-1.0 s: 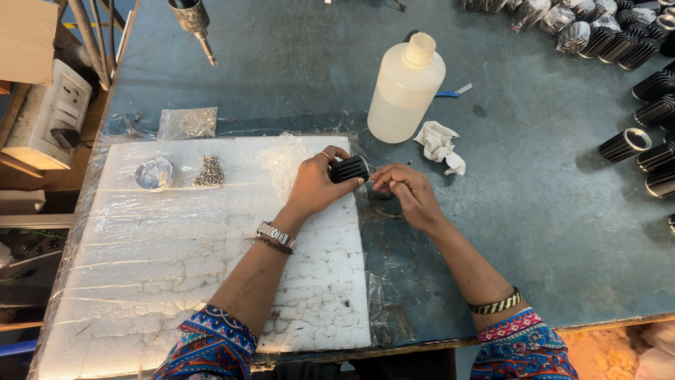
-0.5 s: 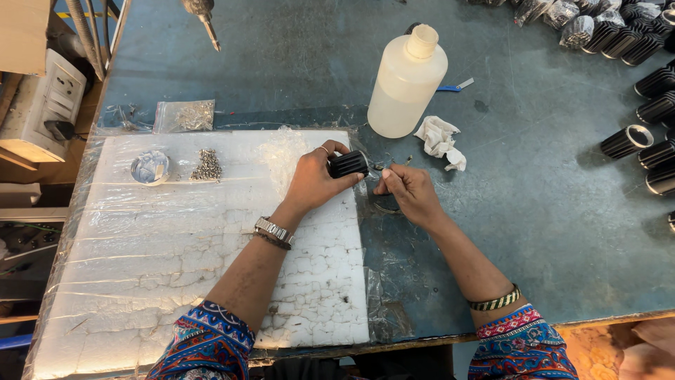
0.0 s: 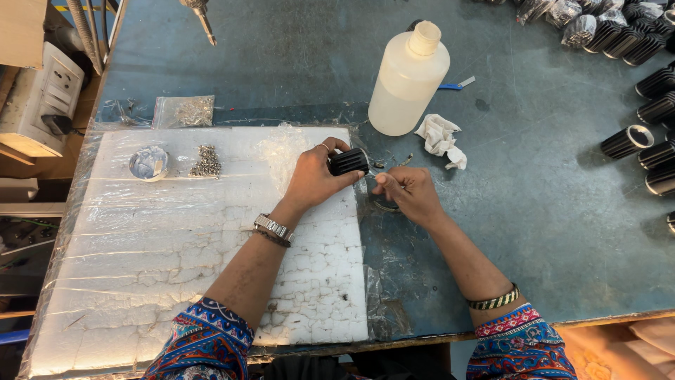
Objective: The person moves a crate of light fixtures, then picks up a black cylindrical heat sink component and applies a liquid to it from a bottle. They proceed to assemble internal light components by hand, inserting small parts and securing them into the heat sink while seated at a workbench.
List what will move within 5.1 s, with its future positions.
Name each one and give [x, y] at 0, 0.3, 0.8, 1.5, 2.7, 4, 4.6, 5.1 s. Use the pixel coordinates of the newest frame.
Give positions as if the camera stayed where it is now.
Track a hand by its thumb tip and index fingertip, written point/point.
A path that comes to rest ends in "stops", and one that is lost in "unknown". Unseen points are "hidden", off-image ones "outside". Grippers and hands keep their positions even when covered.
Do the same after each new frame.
black finned cylindrical heat sink: [348, 161] [348, 161] [329, 145] [349, 153] [394, 142] [582, 177] stops
left hand: [360, 174]/[345, 152] [359, 174]/[345, 151] [330, 139]/[329, 130] [344, 161]/[345, 137] [345, 160]/[334, 129] [361, 172]/[353, 157] [331, 144]/[330, 134] [361, 161]/[353, 150]
right hand: [376, 177]/[379, 190] [369, 185]/[375, 180] [381, 182]/[383, 179] [385, 176]/[383, 153] [385, 157]/[402, 121] [483, 95]/[510, 84] [490, 36]/[511, 36] unknown

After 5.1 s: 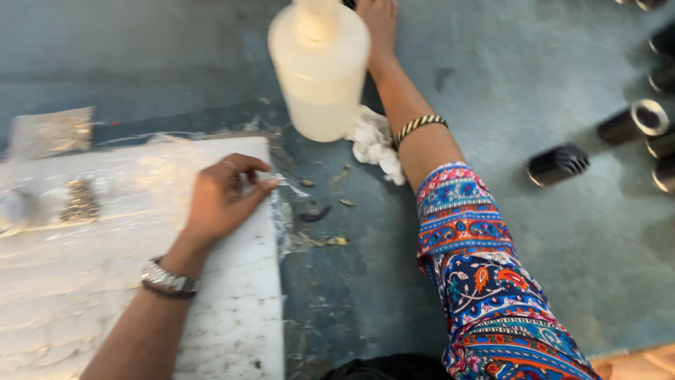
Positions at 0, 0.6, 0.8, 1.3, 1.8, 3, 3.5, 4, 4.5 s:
black finned cylindrical heat sink: hidden [398, 122] [298, 212] [155, 144] [195, 170] [216, 173] [217, 184] [224, 184] [219, 182]
translucent white plastic bottle: [320, 68] [320, 68] [320, 68] [320, 68] [318, 98] [306, 140] stops
left hand: [271, 183]/[262, 169] [282, 186]/[270, 168] [290, 213]/[271, 156] [217, 134]/[189, 114] [250, 167]/[223, 131] [212, 150]/[229, 157] [233, 185]/[238, 165] [221, 158]/[234, 164] [210, 147]/[230, 174]

